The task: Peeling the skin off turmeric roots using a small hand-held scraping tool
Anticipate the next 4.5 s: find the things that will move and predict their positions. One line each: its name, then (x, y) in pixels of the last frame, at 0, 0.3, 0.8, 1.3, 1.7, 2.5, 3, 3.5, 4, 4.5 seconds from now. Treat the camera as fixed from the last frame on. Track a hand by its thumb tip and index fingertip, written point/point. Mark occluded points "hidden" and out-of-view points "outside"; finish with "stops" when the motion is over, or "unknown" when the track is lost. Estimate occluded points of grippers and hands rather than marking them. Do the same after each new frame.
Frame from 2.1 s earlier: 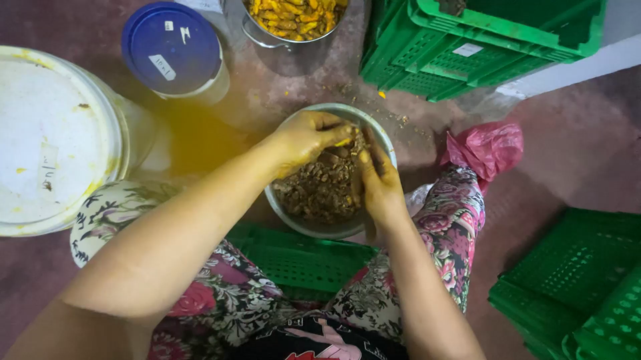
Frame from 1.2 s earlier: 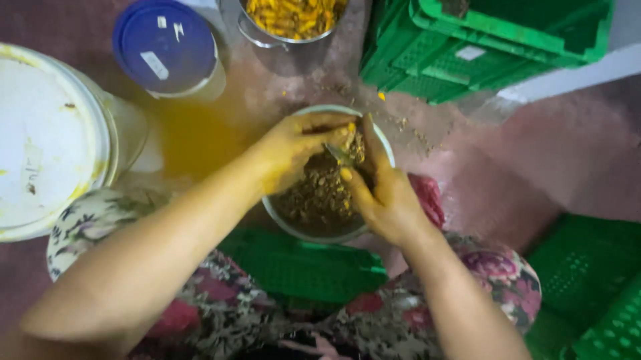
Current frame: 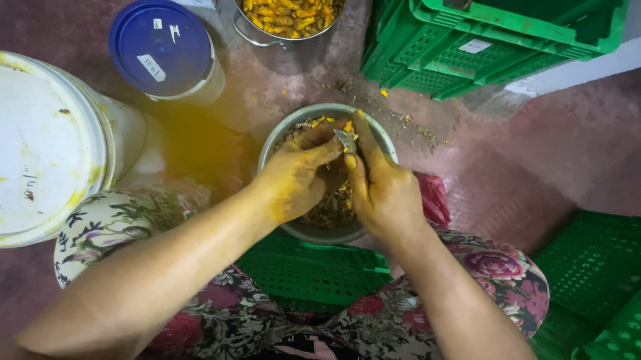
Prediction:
small metal scraping knife: (347, 142) (342, 149) (360, 137) (363, 138) (367, 129) (363, 138) (355, 141) (355, 139) (362, 135) (375, 122)
slender turmeric root: (347, 132) (351, 127) (359, 133) (363, 129) (361, 142) (366, 138) (361, 132) (364, 132) (367, 131) (367, 143)
left hand: (350, 135)/(352, 122) (352, 120)/(353, 111) (358, 145)/(360, 126) (364, 131)/(369, 120) (369, 135)/(372, 122) (365, 138)/(370, 129) (359, 135)/(364, 116) (361, 143)/(365, 124) (371, 140)/(371, 126) (372, 151)/(374, 134)
right hand: (350, 155)/(355, 114) (346, 169)/(366, 113) (358, 145)/(367, 102) (365, 142)/(374, 89) (373, 137)/(376, 88) (368, 149)/(378, 98) (366, 149)/(374, 109) (362, 156)/(373, 106) (373, 142)/(377, 99) (380, 137)/(376, 104)

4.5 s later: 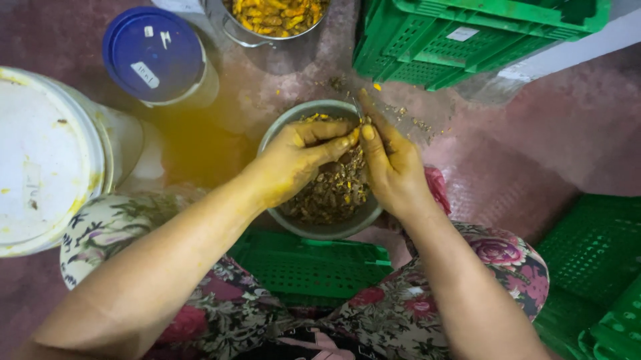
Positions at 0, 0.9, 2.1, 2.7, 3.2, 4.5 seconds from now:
small metal scraping knife: (361, 113) (351, 139) (348, 139) (352, 129) (351, 125) (351, 132)
slender turmeric root: (355, 135) (342, 120) (352, 131) (355, 131) (349, 135) (355, 126)
left hand: (359, 142)/(362, 125) (345, 113)/(345, 104) (346, 137)/(351, 121) (354, 139)/(355, 122) (348, 145)/(347, 123) (345, 130)/(351, 117)
right hand: (366, 128)/(360, 96) (357, 150)/(344, 175) (356, 145)/(356, 102) (355, 141)/(354, 108) stops

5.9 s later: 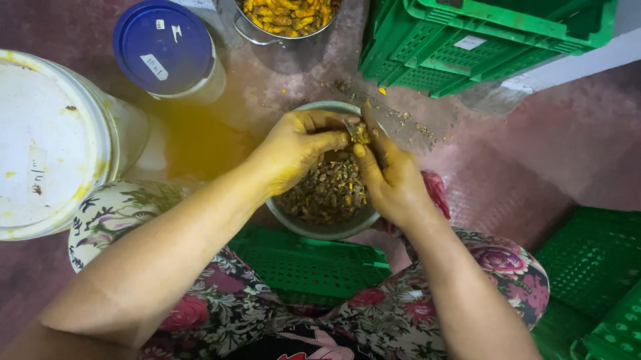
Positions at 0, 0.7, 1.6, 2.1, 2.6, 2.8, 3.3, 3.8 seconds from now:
left hand: (359, 138)/(358, 123) (358, 130)/(357, 110) (354, 140)/(359, 116) (357, 141)/(363, 119) (358, 145)/(355, 123) (354, 145)/(351, 126) (354, 143)/(351, 122) (357, 138)/(364, 124)
right hand: (359, 141)/(356, 117) (363, 135)/(354, 132) (359, 142)/(361, 118) (356, 142)/(358, 112) (355, 150)/(365, 117) (359, 140)/(359, 122) stops

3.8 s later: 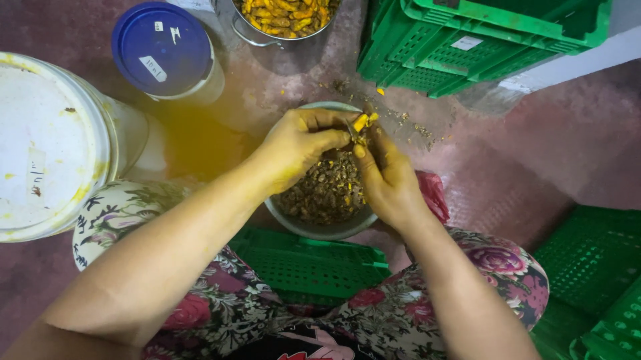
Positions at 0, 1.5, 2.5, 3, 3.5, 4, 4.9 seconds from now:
small metal scraping knife: (355, 135) (347, 140) (351, 137) (361, 128) (358, 126) (350, 130) (365, 127)
slender turmeric root: (361, 123) (346, 121) (354, 129) (354, 140) (359, 133) stops
left hand: (356, 137)/(363, 122) (347, 117)/(344, 100) (352, 137)/(358, 123) (357, 140)/(356, 127) (358, 147)/(359, 133) (359, 142)/(357, 121) (357, 135)/(352, 119)
right hand: (350, 140)/(353, 120) (356, 152)/(345, 157) (354, 148)/(361, 109) (366, 136)/(362, 104) (357, 136)/(356, 114) (355, 141)/(358, 110) (363, 134)/(362, 106)

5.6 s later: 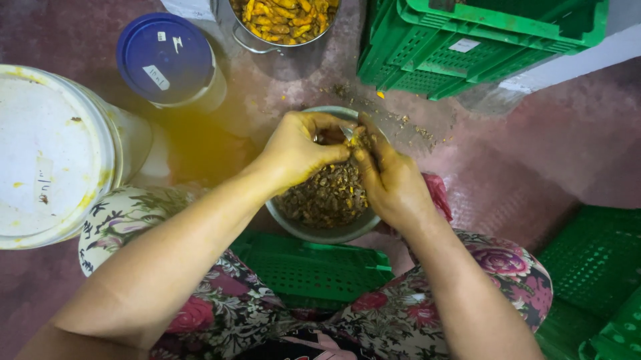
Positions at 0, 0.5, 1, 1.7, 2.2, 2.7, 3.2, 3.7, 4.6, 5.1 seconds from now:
small metal scraping knife: (350, 136) (348, 141) (351, 137) (373, 152) (366, 177) (364, 167) (399, 185) (403, 209) (391, 234) (376, 232)
left hand: (359, 152)/(357, 128) (356, 154)/(356, 127) (353, 157)/(355, 145) (348, 151)/(351, 139) (298, 85)/(272, 33) (306, 177)/(305, 171) (312, 201)/(317, 177) (311, 163)/(301, 143) (331, 167)/(341, 161) (318, 179)/(323, 168)
right hand: (359, 150)/(362, 112) (357, 153)/(360, 111) (358, 148)/(360, 114) (368, 164)/(379, 148) (364, 191)/(368, 172) (366, 185)/(372, 175) (394, 200)/(397, 175) (411, 225)/(408, 192) (392, 251)/(391, 208) (380, 248)/(376, 210)

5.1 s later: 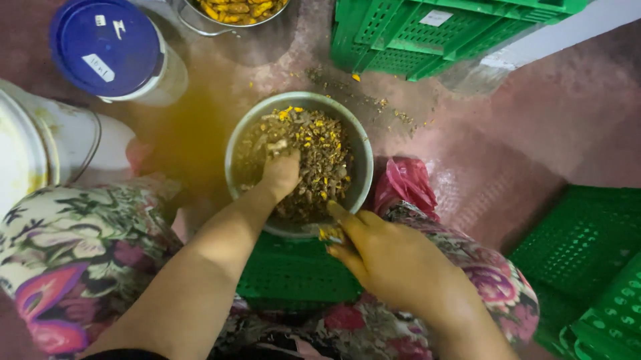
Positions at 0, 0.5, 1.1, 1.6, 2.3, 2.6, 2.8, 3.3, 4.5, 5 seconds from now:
small metal scraping knife: (329, 232) (329, 167) (297, 306) (384, 255) (345, 118) (336, 132) (339, 135) (330, 143) (339, 129) (333, 132)
stubby brown turmeric root: (277, 147) (292, 147) (301, 139) (313, 137) (332, 130) (330, 128) (330, 130) (324, 129) stops
left hand: (290, 170)/(296, 158) (295, 163)/(296, 154) (314, 151)/(319, 140) (311, 139)/(330, 127) (329, 126)/(337, 110) (328, 126)/(337, 112) (328, 128)/(337, 115) (324, 125)/(333, 113) (320, 118)/(328, 108) (323, 122)/(330, 107)
right hand: (331, 250)/(330, 207) (309, 177)/(322, 163) (285, 324)/(264, 309) (369, 246)/(375, 196) (323, 155)/(357, 127) (320, 158)/(353, 139) (321, 159)/(355, 139) (315, 159)/(346, 143) (323, 150)/(345, 136) (317, 149)/(346, 131)

